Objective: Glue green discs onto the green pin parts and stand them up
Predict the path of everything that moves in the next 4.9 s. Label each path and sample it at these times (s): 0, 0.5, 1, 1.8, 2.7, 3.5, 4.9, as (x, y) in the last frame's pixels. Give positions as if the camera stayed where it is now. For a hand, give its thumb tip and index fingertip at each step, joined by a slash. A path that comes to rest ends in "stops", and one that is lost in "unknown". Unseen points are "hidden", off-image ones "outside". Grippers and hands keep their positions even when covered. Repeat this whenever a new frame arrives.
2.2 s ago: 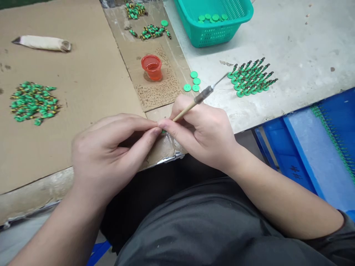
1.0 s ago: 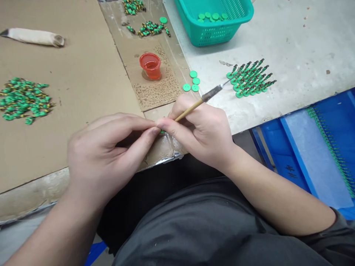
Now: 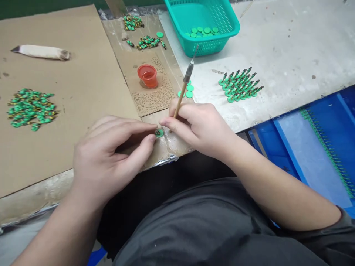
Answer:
wooden glue applicator with needle tip: (184, 87) (179, 89) (157, 94) (189, 103) (179, 102) (201, 114) (204, 107)
green pin part with disc base: (159, 133) (159, 133) (160, 134) (161, 136) (160, 133) (88, 43) hidden
left hand: (153, 134)/(157, 131) (156, 134)/(155, 136) (153, 134)/(153, 138) (155, 134)/(158, 135) (154, 134)/(156, 136) unknown
right hand: (153, 118)/(171, 131) (143, 124)/(153, 130) (135, 129)/(148, 133) (157, 126)/(163, 135) (155, 122)/(167, 134) (177, 117)/(180, 132) (179, 101)/(189, 126)

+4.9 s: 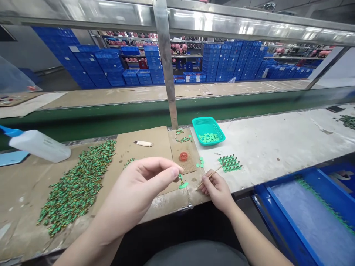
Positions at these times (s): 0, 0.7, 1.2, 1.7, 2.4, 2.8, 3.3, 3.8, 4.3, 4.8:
wooden glue applicator with needle tip: (211, 176) (220, 175) (219, 178) (222, 176) (214, 179) (207, 180) (242, 194) (268, 201) (275, 203) (264, 188)
green pin part with disc base: (183, 182) (196, 182) (198, 183) (201, 184) (200, 185) (199, 185) (197, 182) (242, 167) (243, 165) (244, 169)
left hand: (183, 171)/(177, 180) (197, 176)/(196, 180) (198, 184)/(200, 180) (198, 183)/(199, 183) (198, 183)/(200, 183) (197, 183)/(199, 185) (201, 183)/(198, 182) (246, 166)/(243, 168) (247, 157)/(243, 157) (203, 157)/(201, 158)
right hand: (202, 175)/(204, 184) (207, 178)/(208, 183) (208, 183)/(206, 185) (206, 181)/(206, 187) (202, 183)/(202, 187) (200, 183)/(199, 188) (224, 193)/(222, 198) (250, 195)/(246, 199) (261, 199)/(259, 204) (262, 193)/(250, 193)

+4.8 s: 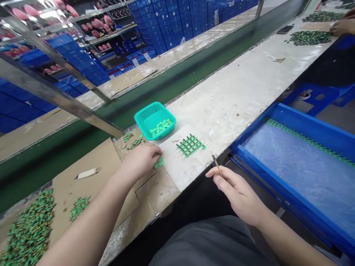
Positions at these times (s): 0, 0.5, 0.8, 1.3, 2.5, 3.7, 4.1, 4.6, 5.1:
wooden glue applicator with needle tip: (217, 166) (219, 192) (185, 185) (158, 171) (132, 154) (143, 198) (141, 198) (143, 198) (123, 154)
green disc: (160, 157) (153, 182) (147, 201) (143, 200) (147, 197) (148, 194) (148, 194) (147, 194) (145, 194)
left hand: (159, 156)/(160, 157) (146, 200)/(151, 199) (142, 206)/(146, 199) (139, 204)/(144, 201) (141, 217)/(150, 204) (144, 219)/(152, 201) (146, 218)/(150, 202) (144, 218)/(150, 202) (141, 216)/(150, 204)
right hand: (214, 175)/(206, 179) (215, 190)/(198, 179) (178, 184)/(171, 189) (146, 178)/(155, 177) (122, 167)/(130, 171) (136, 200)/(137, 206) (135, 200)/(137, 205) (136, 200)/(137, 204) (118, 168)/(127, 172)

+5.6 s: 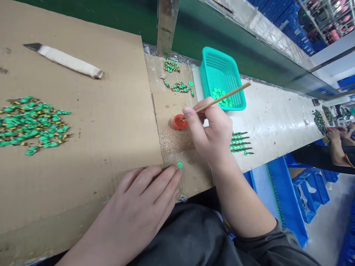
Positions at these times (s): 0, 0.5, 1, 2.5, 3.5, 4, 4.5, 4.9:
wooden glue applicator with needle tip: (216, 102) (225, 171) (221, 170) (200, 198) (230, 232) (244, 222) (227, 175) (216, 162)
green disc: (180, 165) (180, 163) (180, 163) (176, 171) stops
green and gold pin part: hidden hidden hidden hidden hidden (197, 220) (180, 179) (184, 171)
left hand: (172, 191)/(179, 177) (171, 192)/(180, 174) (172, 192)/(182, 174) outside/(21, 206) unknown
right hand: (186, 108)/(189, 123) (193, 169)/(194, 179) (190, 167)/(191, 178) (180, 184)/(178, 189) (193, 210)/(189, 221) (202, 232)/(200, 237) (226, 168)/(220, 167) (211, 171)/(206, 173)

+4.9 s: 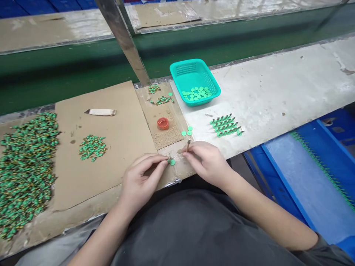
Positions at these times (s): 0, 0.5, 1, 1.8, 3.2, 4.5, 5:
wooden glue applicator with needle tip: (188, 146) (196, 148) (199, 154) (191, 157) (192, 156) (190, 144) (185, 150)
green and gold pin part: (169, 159) (171, 159) (174, 163) (173, 168) hidden (175, 162) (175, 161)
left hand: (165, 162)/(168, 163) (168, 162)/(171, 163) (172, 165)/(174, 165) stops
right hand: (184, 153)/(182, 156) (187, 154)/(185, 159) (183, 158)/(189, 164) (173, 163)/(184, 171) (172, 163)/(180, 170) (172, 156)/(178, 163) (171, 159)/(172, 163)

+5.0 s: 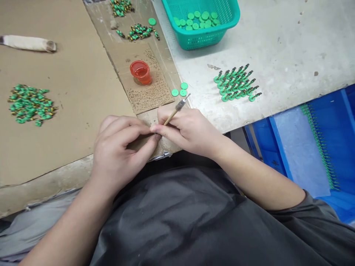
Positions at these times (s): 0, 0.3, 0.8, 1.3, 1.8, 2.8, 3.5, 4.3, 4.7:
wooden glue applicator with needle tip: (173, 115) (165, 128) (213, 106) (210, 113) (208, 115) (273, 151) (295, 147) (243, 142) (238, 134)
green disc: (159, 132) (159, 132) (159, 131) (145, 156) (137, 174) (249, 97) (243, 99) stops
green and gold pin part: (157, 130) (157, 129) (157, 128) (129, 143) (112, 160) (254, 92) (248, 95) stops
green disc: (184, 86) (184, 86) (184, 86) (184, 86) (184, 86) (184, 86) (184, 86) (165, 112) (153, 127)
left hand: (154, 134)/(153, 136) (153, 132)/(155, 135) (155, 135)/(156, 132) (114, 122)/(131, 145) unknown
right hand: (147, 126)/(153, 134) (145, 133)/(152, 140) (180, 109)/(188, 124) (178, 116)/(185, 131) (178, 118)/(183, 132) (256, 147)/(251, 157) (286, 143)/(263, 147) (238, 158)/(224, 129) (212, 132)/(184, 128)

